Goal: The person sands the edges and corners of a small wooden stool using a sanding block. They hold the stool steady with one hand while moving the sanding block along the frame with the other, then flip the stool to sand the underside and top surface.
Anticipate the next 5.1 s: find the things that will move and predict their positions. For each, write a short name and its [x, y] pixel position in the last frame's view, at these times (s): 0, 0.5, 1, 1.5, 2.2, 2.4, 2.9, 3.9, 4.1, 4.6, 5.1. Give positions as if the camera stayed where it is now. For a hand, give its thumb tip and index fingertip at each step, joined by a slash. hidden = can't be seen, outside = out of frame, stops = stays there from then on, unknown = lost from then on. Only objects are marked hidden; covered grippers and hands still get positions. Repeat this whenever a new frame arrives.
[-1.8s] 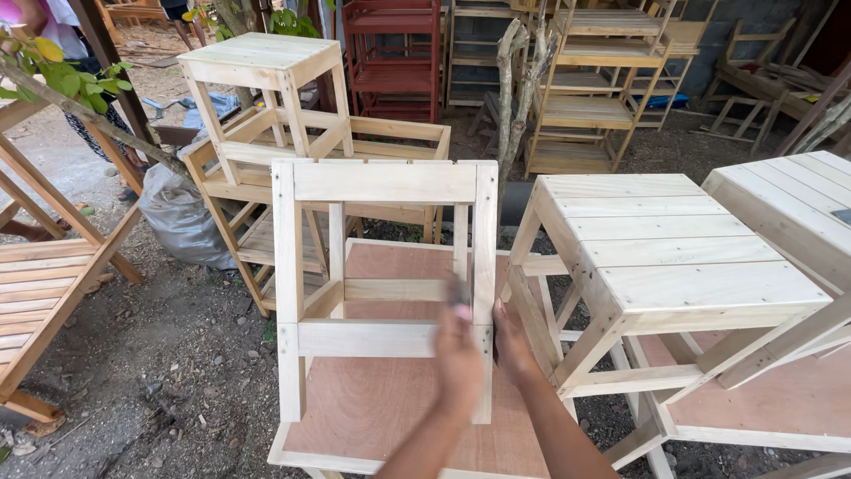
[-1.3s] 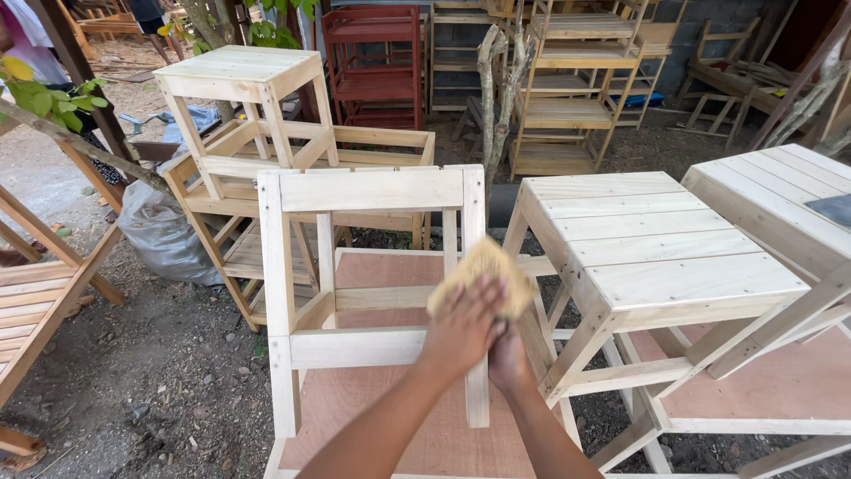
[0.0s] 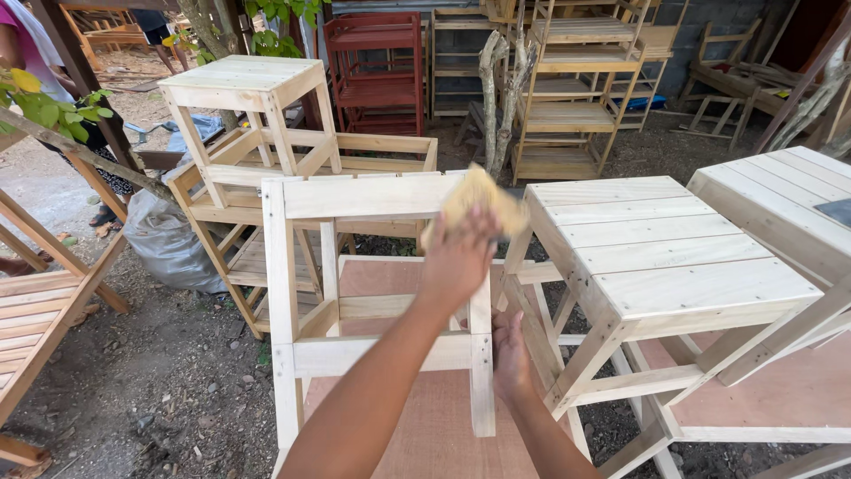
small pale wooden stool: [379, 286] [372, 303] [374, 295] [370, 288] [380, 281] [377, 275] [377, 272] [372, 280] [373, 279] [376, 273] [377, 266]
sheet of sandpaper with tan backing: [475, 210] [493, 302] [483, 285] [470, 278] [488, 335] [481, 369] [483, 369] [477, 349] [479, 393] [483, 355] [474, 344]
left hand: [497, 248]/[500, 218] [479, 342]/[482, 323] [484, 343]/[499, 309] [482, 338]/[491, 311] [486, 396]/[498, 373] [485, 394]/[497, 370] [493, 398]/[498, 376] [484, 402]/[492, 376] [489, 418]/[496, 395] [484, 407]/[496, 390] [487, 388]/[494, 368]
right hand: [521, 313]/[476, 305] [537, 322]/[483, 317] [536, 309]/[480, 307] [536, 305]/[480, 304] [522, 287]/[483, 301] [492, 282]/[477, 291] [478, 289]/[472, 295] [477, 293]/[474, 301] [477, 290]/[472, 298] [476, 309]/[474, 301] [473, 299]/[471, 291]

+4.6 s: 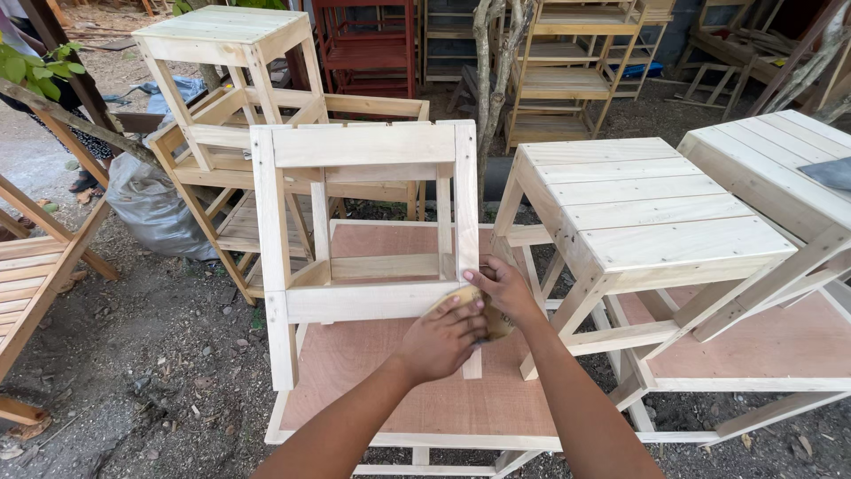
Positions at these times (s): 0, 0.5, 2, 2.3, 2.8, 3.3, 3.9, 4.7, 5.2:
sheet of sandpaper with tan backing: [473, 314] [465, 303] [461, 344] [462, 371] [461, 356] [466, 366] [472, 373] [473, 357] [460, 337]
left hand: [473, 362]/[485, 348] [476, 345]/[484, 326] [450, 320]/[472, 322] [449, 325]/[473, 327] [451, 331]/[474, 334] [454, 333]/[475, 338] [454, 334]/[475, 335] [449, 318]/[469, 320] [447, 326]/[469, 329]
right hand: [467, 270]/[465, 263] [464, 261]/[463, 253] [468, 266]/[466, 253] [467, 274]/[466, 257] [471, 280]/[469, 265] [471, 280]/[468, 263] [474, 270]/[470, 257] [475, 263]/[470, 251] [477, 262]/[474, 249]

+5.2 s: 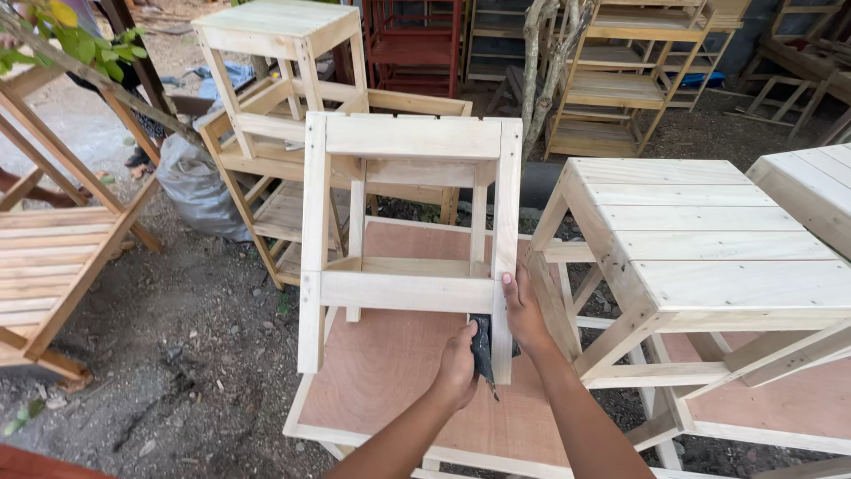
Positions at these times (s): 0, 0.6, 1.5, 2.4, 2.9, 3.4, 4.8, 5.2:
sheet of sandpaper with tan backing: [483, 350] [486, 398] [482, 357] [478, 373] [481, 401] [476, 360] [476, 366] [472, 366]
left hand: [470, 337]/[493, 342] [469, 354]/[486, 362] [470, 345]/[491, 365] [471, 346]/[486, 363] [467, 358]/[484, 372] [470, 344]/[486, 362] [502, 378]/[487, 335] [496, 376]/[487, 336]
right hand: [508, 274]/[506, 260] [502, 276]/[505, 258] [504, 288]/[507, 268] [499, 284]/[506, 263] [496, 285]/[502, 265] [494, 277]/[497, 257] [493, 269]/[497, 251] [491, 260]/[492, 245]

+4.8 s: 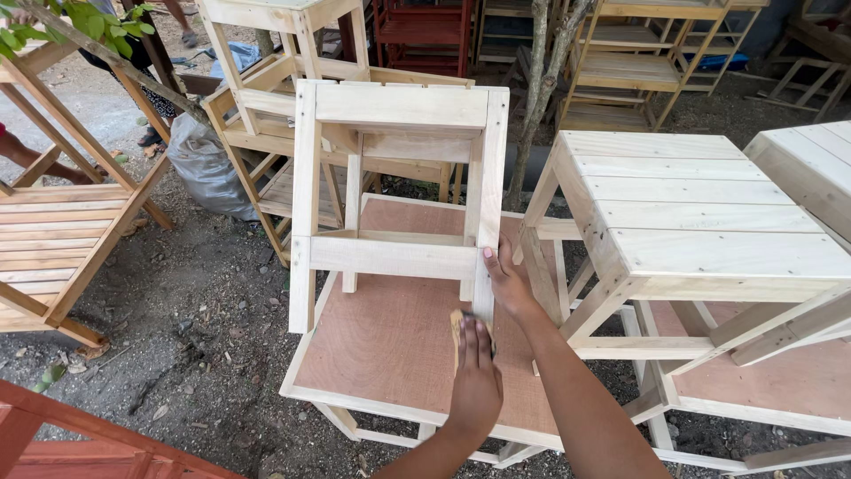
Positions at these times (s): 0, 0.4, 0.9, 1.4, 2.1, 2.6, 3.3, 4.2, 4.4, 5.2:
sheet of sandpaper with tan backing: [468, 338] [464, 338] [474, 332] [474, 302] [484, 210] [474, 214] [469, 220] [472, 199] [474, 251] [497, 178]
left hand: [492, 350]/[480, 309] [487, 348]/[479, 309] [493, 362]/[485, 323] [497, 324]/[490, 287] [504, 241]/[505, 212] [491, 258]/[488, 226] [486, 260]/[484, 226] [489, 235]/[491, 208] [491, 285]/[496, 248] [514, 220]/[507, 178]
right hand: [486, 244]/[493, 228] [484, 236]/[488, 222] [488, 233]/[492, 220] [496, 226]/[492, 217] [537, 238]/[496, 233] [533, 233]/[496, 228] [521, 241]/[492, 234] [529, 235]/[492, 228] [532, 231]/[491, 226] [530, 254]/[497, 242]

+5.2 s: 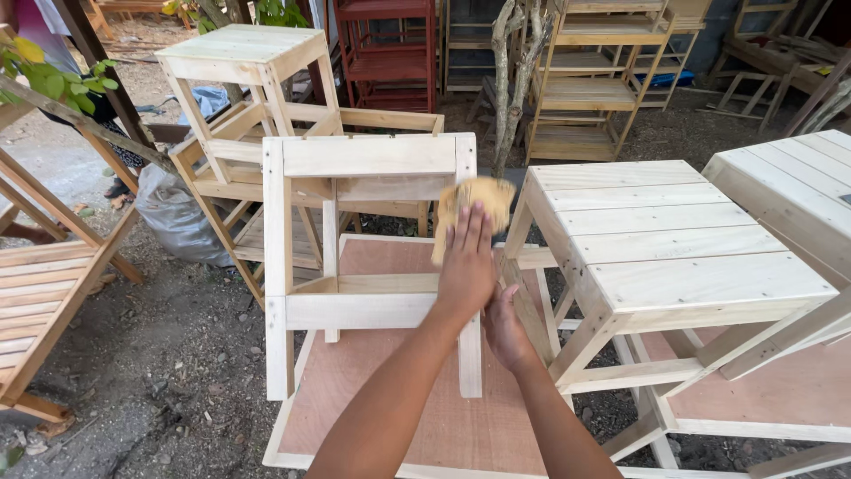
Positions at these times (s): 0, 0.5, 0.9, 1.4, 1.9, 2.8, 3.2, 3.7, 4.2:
small pale wooden stool: [372, 250] [369, 257] [379, 247] [388, 259] [394, 264] [389, 262] [390, 266] stops
sheet of sandpaper with tan backing: [473, 213] [469, 201] [323, 263] [373, 300] [428, 314] [361, 307] [356, 311] [384, 315] [343, 317]
left hand: [495, 252]/[483, 211] [479, 236]/[481, 193] [339, 286]/[334, 259] [392, 312]/[387, 309] [460, 323]/[450, 314] [421, 347]/[396, 299] [399, 365]/[383, 309] [430, 384]/[409, 306] [381, 337]/[381, 318]
right hand: [514, 285]/[480, 274] [507, 289]/[473, 279] [466, 268]/[473, 269] [489, 270]/[489, 291] [491, 268]/[484, 279] [482, 247]/[480, 250] [483, 249]/[486, 252] [486, 251]/[488, 259] [485, 254]/[490, 264]

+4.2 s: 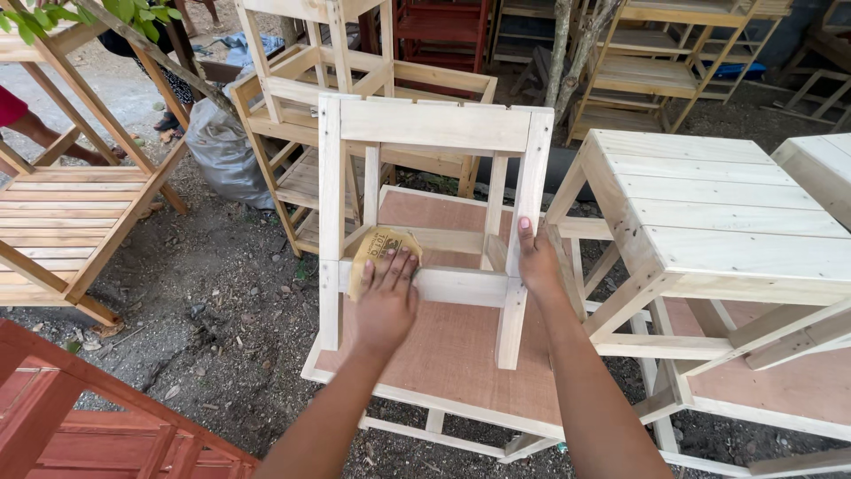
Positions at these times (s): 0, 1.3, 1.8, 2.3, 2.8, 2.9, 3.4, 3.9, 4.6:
small pale wooden stool: [427, 222] [434, 226] [437, 225] [436, 230] [452, 240] [455, 237] [439, 228] [429, 217] [438, 206]
sheet of sandpaper with tan backing: [383, 258] [406, 256] [426, 261] [413, 296] [405, 278] [425, 280] [380, 274] [328, 272] [466, 257]
left hand: [417, 282]/[418, 264] [431, 260]/[416, 270] [443, 268]/[429, 279] [436, 281]/[434, 285] [424, 293]/[425, 271] [448, 293]/[448, 266] [414, 284]/[404, 259] [370, 274]/[354, 252] [483, 283]/[485, 265]
right hand: [526, 218]/[527, 230] [528, 216]/[528, 238] [532, 219]/[533, 236] [543, 225]/[540, 241] [557, 238]/[548, 254] [556, 239]/[548, 252] [534, 231]/[532, 243] [519, 219]/[514, 230] [526, 204]/[524, 223]

